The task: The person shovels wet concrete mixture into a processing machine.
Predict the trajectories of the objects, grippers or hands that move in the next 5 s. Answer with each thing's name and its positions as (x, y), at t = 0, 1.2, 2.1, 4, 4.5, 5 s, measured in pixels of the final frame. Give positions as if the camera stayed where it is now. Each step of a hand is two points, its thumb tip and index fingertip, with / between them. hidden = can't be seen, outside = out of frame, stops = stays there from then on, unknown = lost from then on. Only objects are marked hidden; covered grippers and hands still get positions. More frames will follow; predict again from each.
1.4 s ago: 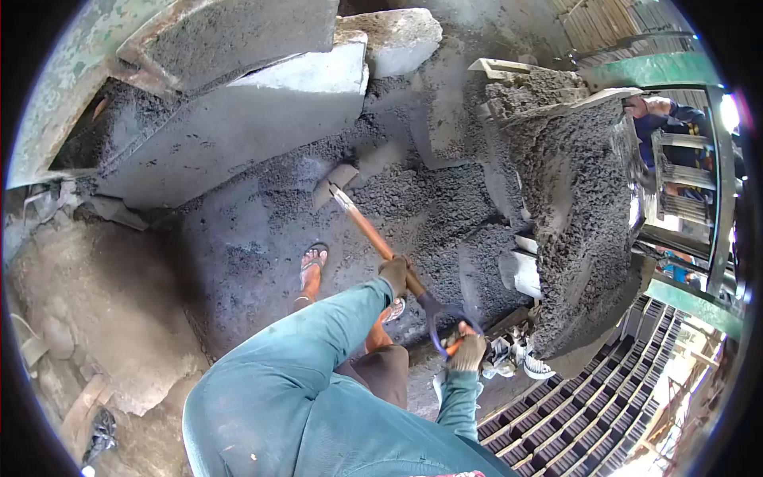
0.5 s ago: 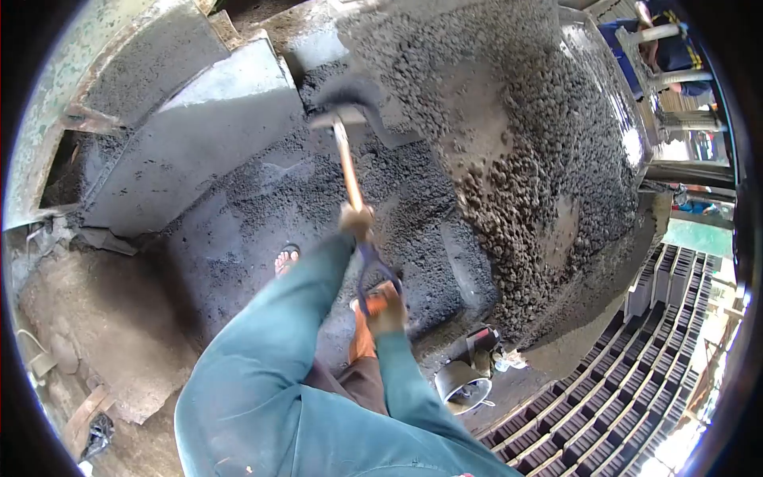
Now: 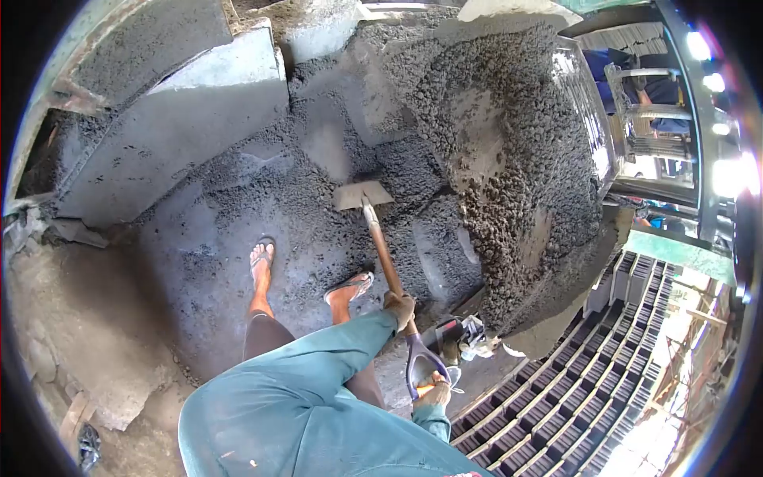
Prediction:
shovel with wooden shaft and purple handle: (389, 268) (420, 249) (400, 286) (359, 228) (414, 243) (365, 219)
left hand: (408, 296)/(402, 294) (433, 268)/(427, 264) (414, 290)/(410, 294) (313, 172)/(305, 172) (394, 204)/(390, 208) (311, 107)/(310, 112)
right hand: (435, 372)/(435, 371) (430, 349)/(430, 344) (461, 362)/(468, 359) (341, 206)/(341, 207) (436, 257)/(431, 259) (365, 206)/(361, 212)

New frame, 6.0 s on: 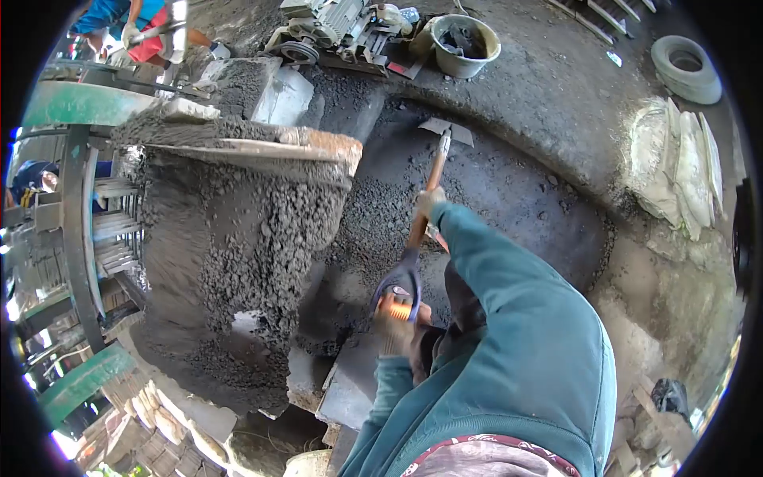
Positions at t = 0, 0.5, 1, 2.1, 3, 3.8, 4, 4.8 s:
shovel with wooden shaft and purple handle: (422, 218) (376, 318) (391, 304) (457, 300) (429, 279) (542, 338) (521, 328) (484, 233)
left hand: (383, 312)/(387, 306) (328, 410)/(328, 401) (334, 382)/(342, 385) (447, 283)/(446, 286) (429, 264)/(429, 268) (549, 326)/(549, 332) (550, 326)/(554, 334) (482, 219)/(484, 225)
right hand: (415, 213)/(416, 212) (374, 317)/(382, 311) (382, 286)/(389, 287) (581, 357)/(564, 337) (497, 309)/(498, 308) (574, 332)/(573, 334) (606, 341)/(605, 341) (557, 245)/(559, 232)

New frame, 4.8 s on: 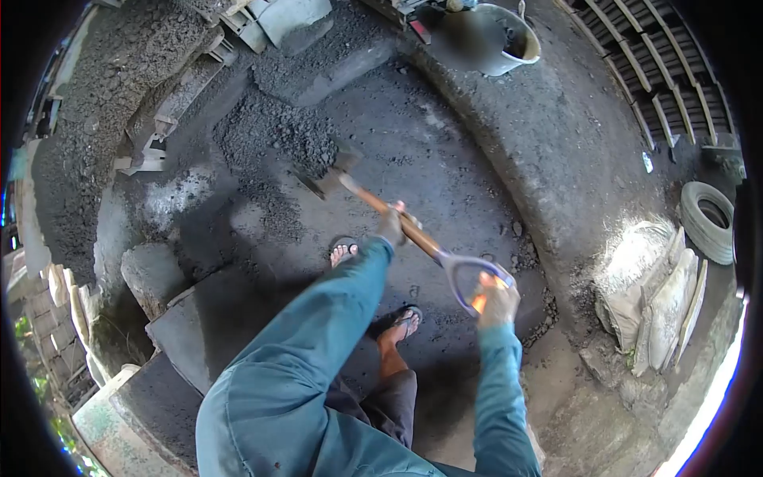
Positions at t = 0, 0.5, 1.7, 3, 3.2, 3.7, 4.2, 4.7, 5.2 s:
shovel with wooden shaft and purple handle: (399, 221) (295, 174) (420, 371) (292, 344) (377, 345) (284, 271) (265, 255) (257, 205) (305, 258)
left hand: (409, 209)/(407, 216) (309, 174)/(308, 187) (434, 367)/(432, 368) (367, 439)/(377, 440) (418, 377)/(422, 377) (298, 259)/(298, 267) (283, 248)/(282, 250) (242, 280)/(256, 288) (307, 243)/(312, 251)
right hand: (483, 284)/(494, 270) (332, 234)/(346, 223) (471, 401)/(466, 402) (479, 405)/(480, 399) (486, 431)/(486, 427) (324, 357)/(326, 355) (291, 335)/(295, 329) (298, 266)/(298, 270) (363, 344)/(363, 344)

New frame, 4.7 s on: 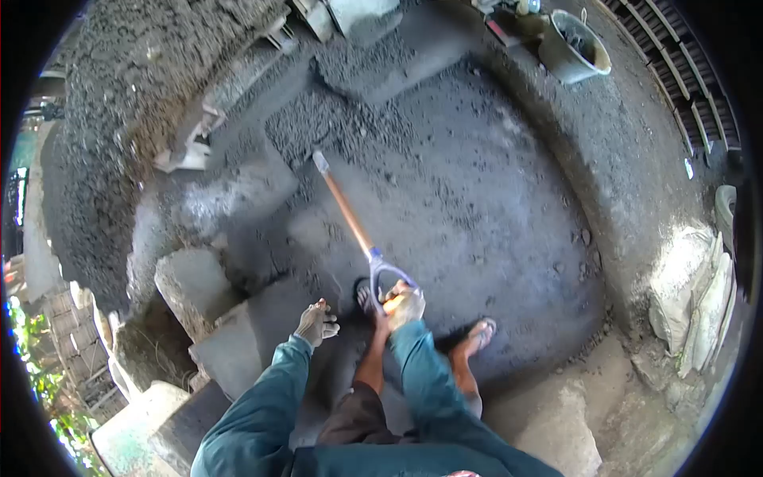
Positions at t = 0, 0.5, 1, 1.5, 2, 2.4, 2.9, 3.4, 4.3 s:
shovel with wooden shaft and purple handle: (346, 209) (401, 271) (491, 406) hidden (379, 284) (438, 424) hidden (608, 365) hidden
left hand: (316, 296)/(331, 304) (398, 253)/(402, 262) (502, 394)/(497, 389) unknown
right hand: (396, 281)/(397, 285) (469, 364)/(468, 363) (528, 420)/(526, 422) unknown

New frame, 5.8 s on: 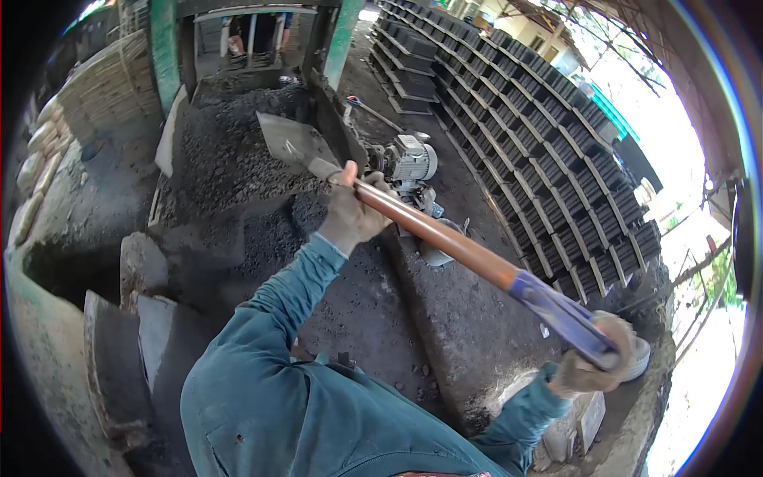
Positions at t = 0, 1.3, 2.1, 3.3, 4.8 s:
shovel with wooden shaft and purple handle: (399, 215) (231, 153) (271, 211) (322, 286) (316, 308)
curved metal mixer hatch: (116, 364) (116, 364) (116, 364) (116, 364) (117, 345)
left hand: (350, 165)/(376, 177) (229, 137)/(238, 142) (259, 178)/(257, 182) (313, 307)/(325, 302) (82, 301)/(101, 313)
right hand: (584, 350)/(606, 325) (301, 152)/(332, 121) (436, 277)/(436, 270) (405, 400)/(410, 399) (326, 302)/(334, 299)

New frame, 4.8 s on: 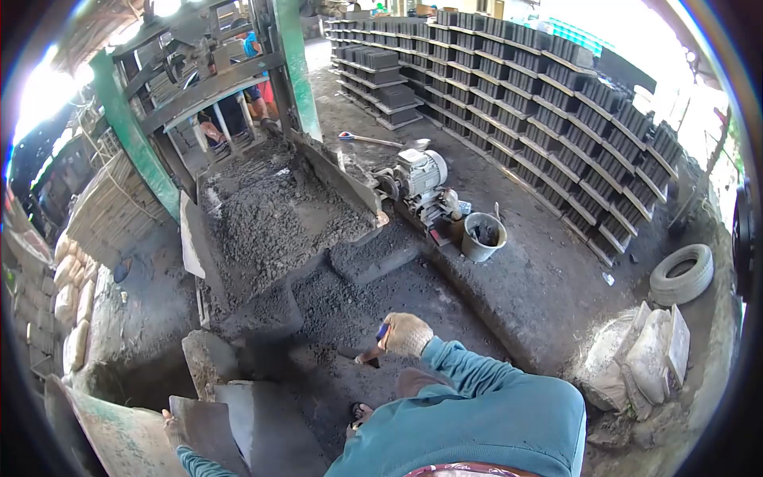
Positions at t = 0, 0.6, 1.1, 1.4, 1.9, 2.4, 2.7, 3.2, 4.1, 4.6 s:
shovel with wooden shaft and purple handle: (376, 351) (366, 330) (338, 347) (281, 383) (175, 379) (182, 316) (198, 299) (173, 317) (229, 347) (255, 360)
curved metal mixer hatch: (205, 434) outside outside stops
left hand: (161, 406)/(181, 411) (275, 464)/(271, 469) (326, 344)/(298, 335) (248, 413)/(235, 391) (169, 437)/(174, 436) (175, 357)/(179, 359) (186, 330)/(188, 332) (142, 340)/(143, 342) (245, 398)/(245, 399) (259, 420)/(266, 416)
right hand: (383, 342)/(390, 336) (365, 313)/(359, 305) (330, 326)/(330, 338) (285, 362)/(289, 367) (183, 363)/(183, 362) (188, 308)/(187, 309) (206, 291)/(205, 292) (185, 311)/(192, 314) (239, 361)/(246, 346) (254, 366)/(254, 361)

